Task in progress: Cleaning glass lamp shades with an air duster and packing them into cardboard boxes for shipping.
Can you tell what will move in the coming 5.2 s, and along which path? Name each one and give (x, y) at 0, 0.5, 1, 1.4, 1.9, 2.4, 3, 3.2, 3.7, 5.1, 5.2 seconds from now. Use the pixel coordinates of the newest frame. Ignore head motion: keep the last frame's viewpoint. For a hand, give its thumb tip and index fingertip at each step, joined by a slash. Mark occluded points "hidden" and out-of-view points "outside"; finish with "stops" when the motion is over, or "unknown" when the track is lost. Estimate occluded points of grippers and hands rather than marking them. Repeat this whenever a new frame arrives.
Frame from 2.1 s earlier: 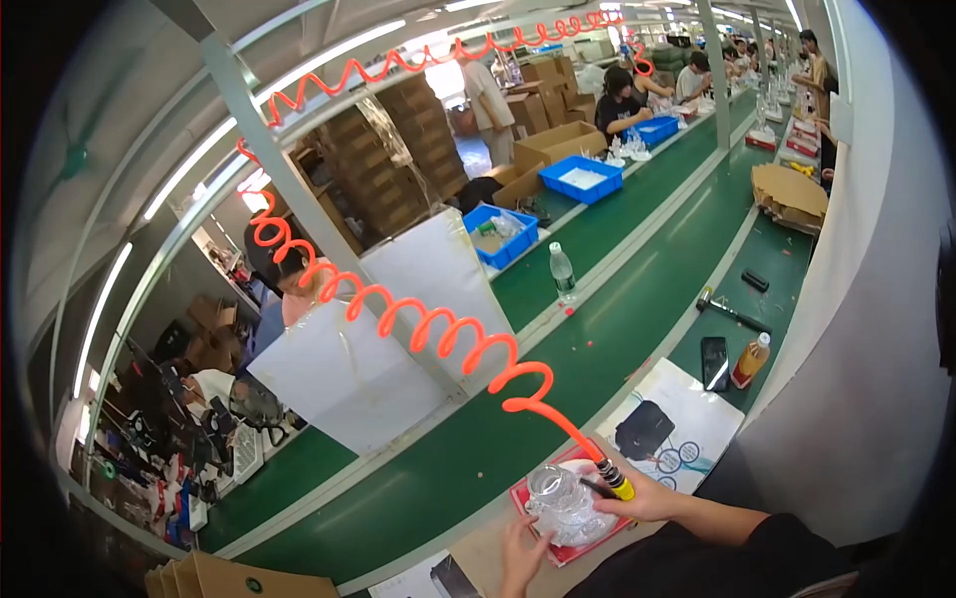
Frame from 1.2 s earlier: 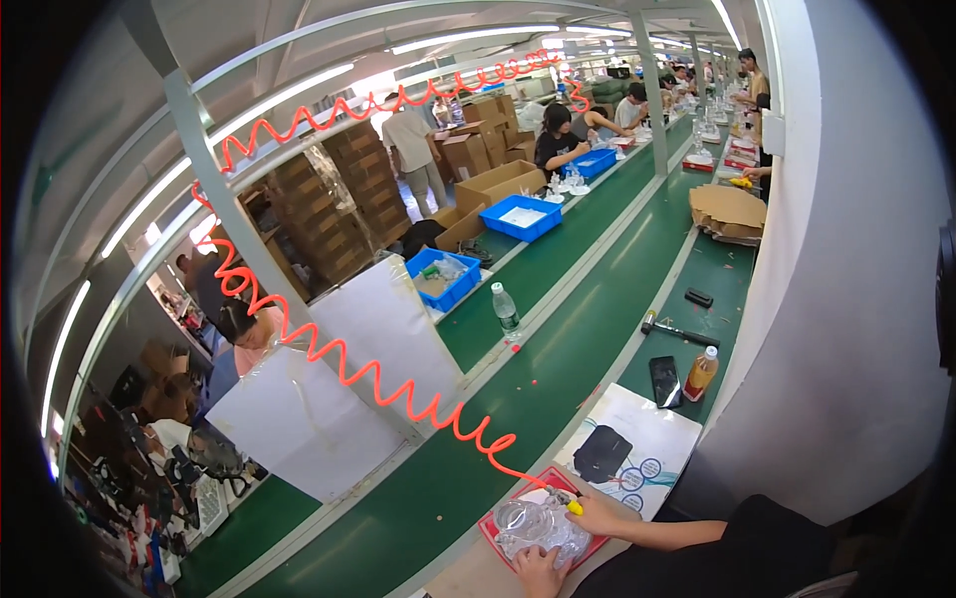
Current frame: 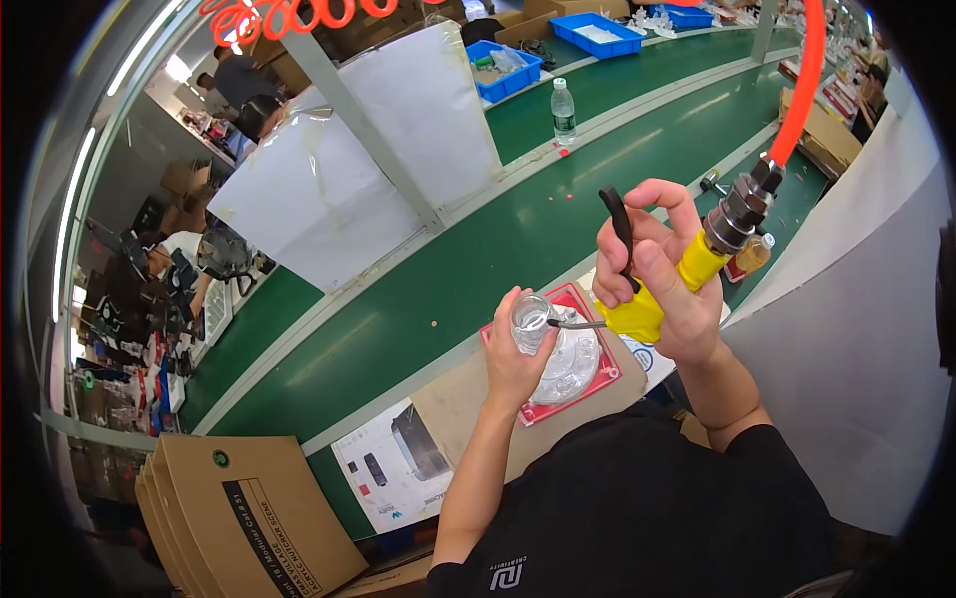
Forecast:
yellow air duster gun: (657, 299) (651, 322) (642, 335) (620, 363) (599, 387) (639, 375) (604, 380) (606, 370) (606, 376) (648, 354) (649, 353)
left hand: (553, 330)/(516, 288) (549, 342)/(509, 299) (546, 359)/(511, 319) (537, 370)/(506, 342) (525, 375)/(516, 361) (532, 382)/(527, 369) (535, 386)/(524, 366) (535, 387)/(522, 364) (506, 401)/(499, 392) (526, 409)/(509, 401) (527, 410)/(510, 402)
right hand: (646, 248)/(635, 193) (633, 292)/(631, 295) (625, 309)/(625, 313) (603, 345)/(602, 356) (584, 370)/(585, 384) (627, 353)/(626, 370) (584, 364)/(586, 378) (588, 352)/(592, 365) (590, 356)/(593, 370) (637, 330)/(635, 349) (637, 325)/(635, 344)

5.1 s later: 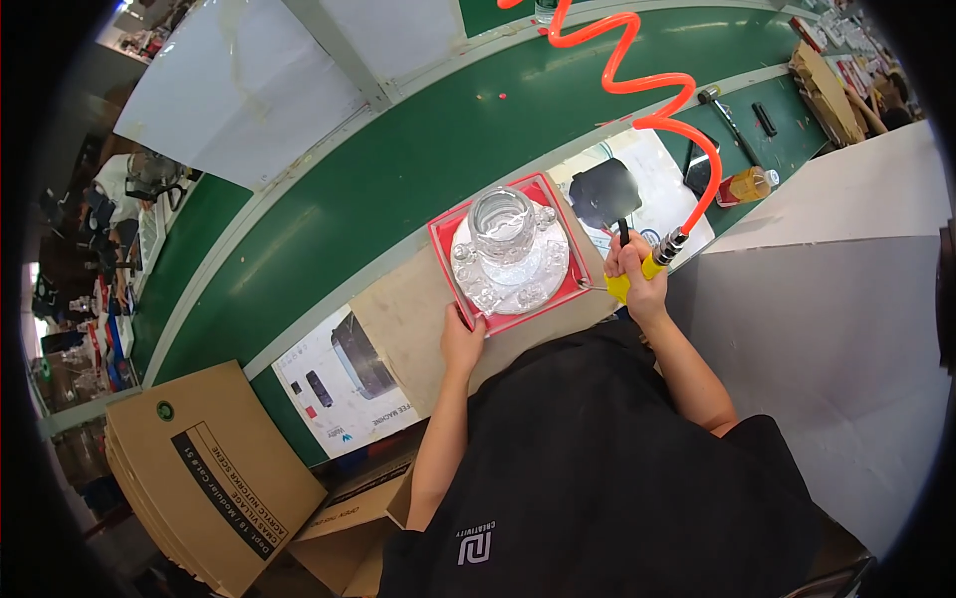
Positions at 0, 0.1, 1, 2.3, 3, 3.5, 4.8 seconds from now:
yellow air duster gun: (635, 277) (635, 274) (535, 151) (629, 278) (562, 255) (550, 255) (419, 517)
clear ornament on red base tray: (508, 247) (508, 248) (512, 250) (466, 318) (418, 365) (326, 536) outside
open cardboard shipping box: (356, 531) (356, 531) (356, 531) (356, 531) (356, 531) (356, 531) (391, 594)
left hand: (481, 316)/(461, 306) (482, 317)/(463, 307) (483, 325)/(465, 306) (443, 377)/(431, 365) (407, 349)/(364, 355) outside outside
right hand: (625, 246)/(618, 267) (626, 240)/(619, 261) (525, 112)/(528, 133) (615, 251)/(615, 265) (538, 251)/(546, 261) (524, 250)/(531, 254) (422, 534)/(406, 519)

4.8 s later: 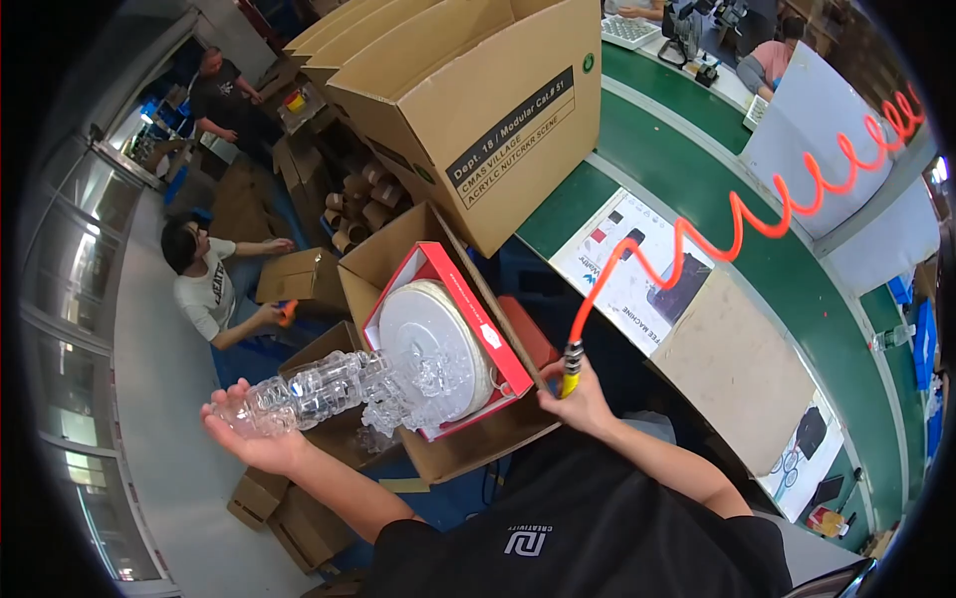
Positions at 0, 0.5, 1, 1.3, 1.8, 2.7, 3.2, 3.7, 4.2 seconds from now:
yellow air duster gun: (569, 384) (584, 362) (585, 359) (574, 372) (582, 384) (578, 377) (580, 376) (688, 368) (773, 384)
clear ornament on red base tray: (403, 371) (413, 323) (427, 316) (445, 326) (457, 322) (463, 317) (456, 324) (468, 318) (468, 318)
open cardboard shipping box: (448, 374) (459, 366) (454, 360) (448, 359) (446, 345) (450, 340) (446, 344) (447, 343) (489, 327)
left hand: (206, 423)/(210, 402) (254, 306)/(250, 302) (342, 264)/(330, 269) (399, 271)/(383, 277) (427, 280)/(410, 281) (449, 306)/(434, 290) (440, 301)/(412, 282) (556, 385)/(535, 392) (534, 337)/(521, 346)
right hand: (540, 392)/(552, 369) (554, 374)/(567, 361) (557, 372)/(571, 356) (550, 384)/(561, 369) (557, 398)/(567, 387) (552, 392)/(562, 379) (550, 391)/(563, 377) (677, 344)/(680, 341) (763, 375)/(763, 373)

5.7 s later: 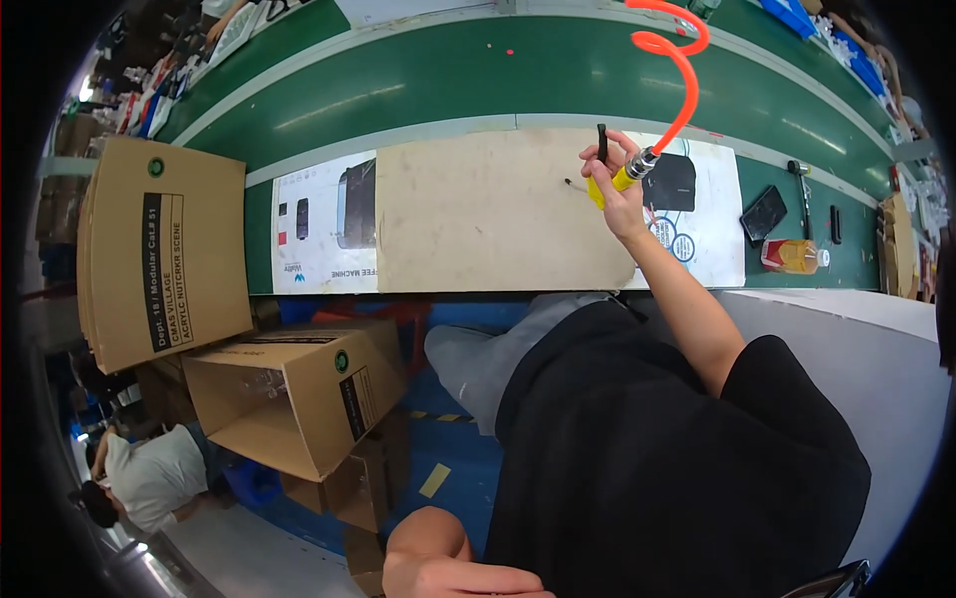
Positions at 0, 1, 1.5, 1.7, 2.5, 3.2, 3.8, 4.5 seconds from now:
yellow air duster gun: (609, 185) (618, 167) (616, 170) (611, 168) (593, 162) (607, 156) (603, 162) (606, 164)
left hand: outside (367, 466)/(407, 361) outside outside (476, 348)/(448, 341) (481, 285)/(457, 284) (486, 304)/(466, 307) (470, 345)/(451, 347)

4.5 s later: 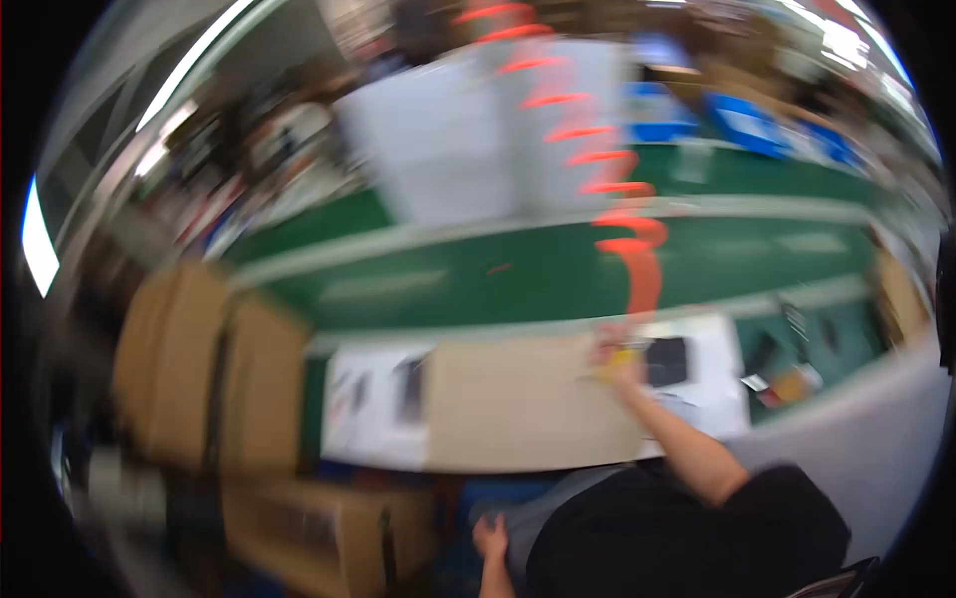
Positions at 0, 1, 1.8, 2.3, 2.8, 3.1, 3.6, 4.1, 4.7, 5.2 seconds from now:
yellow air duster gun: (620, 359) (617, 341) (536, 368) (534, 370) (537, 369) (538, 370) (539, 373) stops
left hand: (502, 514)/(483, 516) (334, 546)/(332, 548) (334, 551)/(341, 552) stops
right hand: (616, 340)/(601, 333) (605, 326)/(604, 305) (516, 366)/(511, 347) (516, 368)/(509, 349) (518, 367)/(512, 347) (519, 370)/(512, 348) stops

